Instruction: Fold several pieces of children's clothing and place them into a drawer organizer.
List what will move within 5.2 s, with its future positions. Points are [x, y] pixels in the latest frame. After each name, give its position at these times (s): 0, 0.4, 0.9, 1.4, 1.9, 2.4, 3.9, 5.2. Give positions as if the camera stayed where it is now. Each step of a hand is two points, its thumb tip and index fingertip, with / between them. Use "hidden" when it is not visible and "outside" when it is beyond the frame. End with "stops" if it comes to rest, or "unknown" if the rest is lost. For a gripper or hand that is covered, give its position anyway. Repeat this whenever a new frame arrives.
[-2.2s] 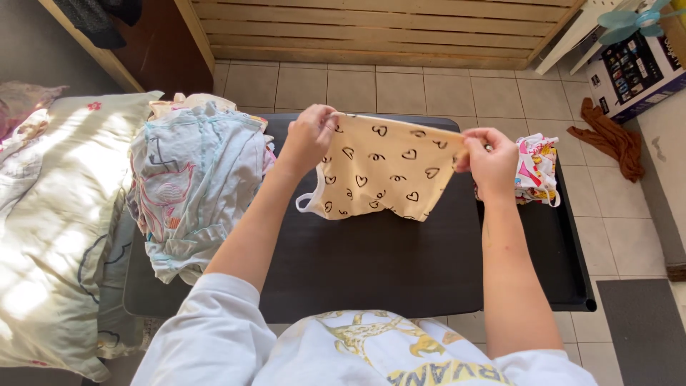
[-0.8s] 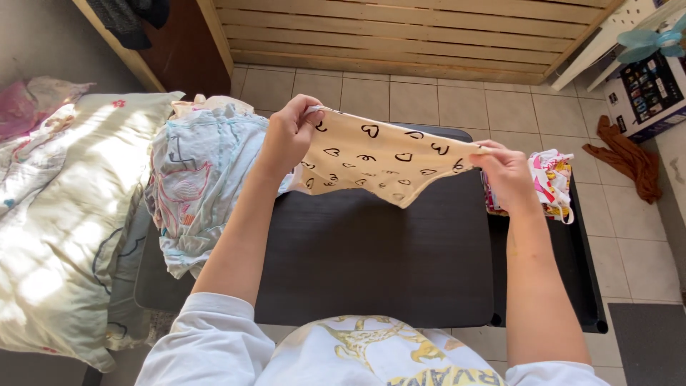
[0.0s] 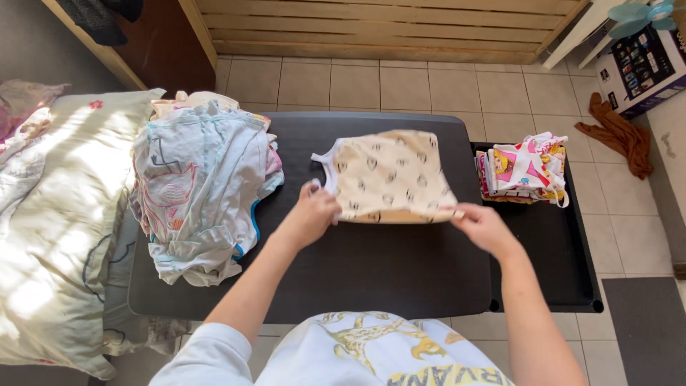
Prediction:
cream tank top with black hearts: [386, 179] [387, 203] [385, 203] [382, 203] [386, 215] [380, 221] [343, 199] [534, 150]
left hand: [332, 218]/[334, 216] [333, 237]/[332, 235] [339, 222]/[327, 208] [347, 175]/[338, 154] [332, 201]/[336, 199] [345, 222]/[353, 218] [332, 182]/[343, 182] [504, 162]/[481, 144]
right hand: [452, 219]/[444, 210] [439, 237]/[436, 239] [435, 229]/[449, 218] [428, 175]/[422, 152] [446, 216]/[444, 209] [424, 223]/[445, 212] [378, 195]/[374, 184] [554, 158]/[571, 133]

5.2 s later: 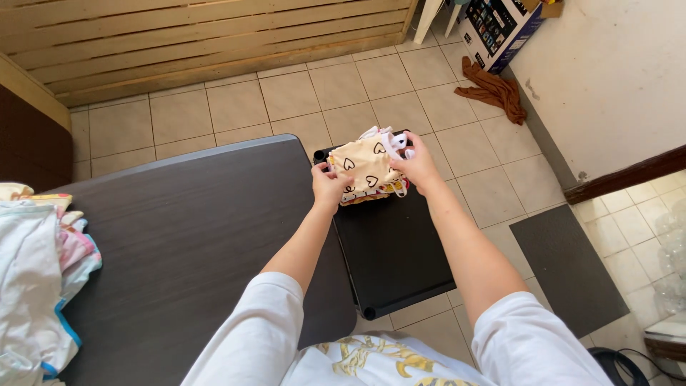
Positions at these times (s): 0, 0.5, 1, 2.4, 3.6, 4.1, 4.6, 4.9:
cream tank top with black hearts: [364, 165] [369, 159] [357, 167] [336, 202] stops
white shirt with pink flamingo: [24, 284] [24, 284] [24, 284] [38, 286] [246, 245] [261, 214] [262, 221] [263, 214]
left hand: [353, 178]/[328, 164] [346, 174]/[336, 146] [350, 177]/[345, 154] outside [165, 226]/[175, 226] [169, 235]/[185, 228] [174, 243]/[197, 241] [108, 236]/[154, 231]
right hand: [390, 165]/[401, 135] [384, 162]/[395, 122] [362, 174]/[358, 154] [139, 281]/[133, 264] [205, 285]/[202, 297] [212, 229]/[210, 227] [209, 228]/[206, 220] [257, 239]/[258, 231]

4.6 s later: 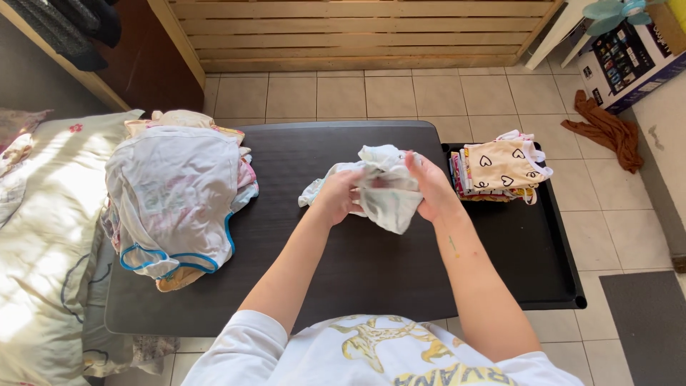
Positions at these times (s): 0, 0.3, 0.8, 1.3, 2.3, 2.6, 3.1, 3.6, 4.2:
white shirt with pink flamingo: [377, 188] [376, 183] [389, 196] [361, 187] [342, 184] [364, 194] [367, 206] [349, 204] [356, 175]
left hand: [362, 170]/[373, 174] [329, 150]/[354, 155] [360, 201]/[369, 207] [310, 166]/[335, 156] [299, 154]/[347, 144] [287, 159]/[334, 176] [340, 184]/[358, 189] [339, 176]/[343, 198] [273, 158]/[303, 144]
right hand: [405, 160]/[397, 155] [410, 188]/[405, 184] [430, 166]/[404, 156] [403, 181]/[384, 177] [384, 197]/[379, 175] [451, 139]/[446, 140] [425, 167]/[434, 159] [386, 191]/[370, 192] [423, 166]/[430, 122]

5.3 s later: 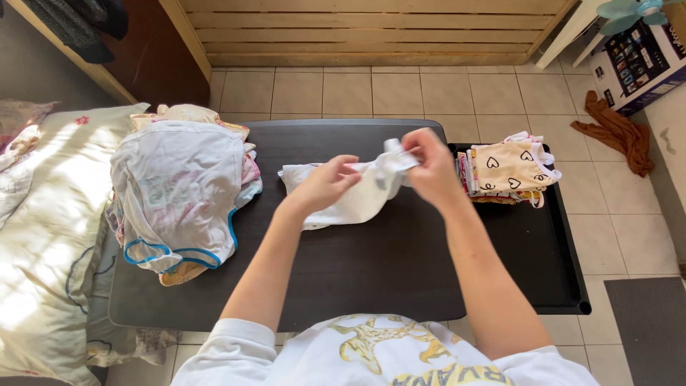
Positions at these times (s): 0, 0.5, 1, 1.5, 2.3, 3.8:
white shirt with pink flamingo: [359, 191] [353, 165] [365, 134] [398, 141] [360, 193] [428, 177]
left hand: [359, 180]/[352, 155] [340, 135]/[342, 124] [319, 94]/[304, 75] [284, 105]/[301, 104] [330, 212]/[320, 204] [321, 174]/[315, 172]
right hand: [403, 157]/[405, 146] [375, 212]/[375, 203] [417, 176]/[421, 174] [492, 110]/[490, 109] [432, 187]/[434, 185] [549, 147]/[552, 137]

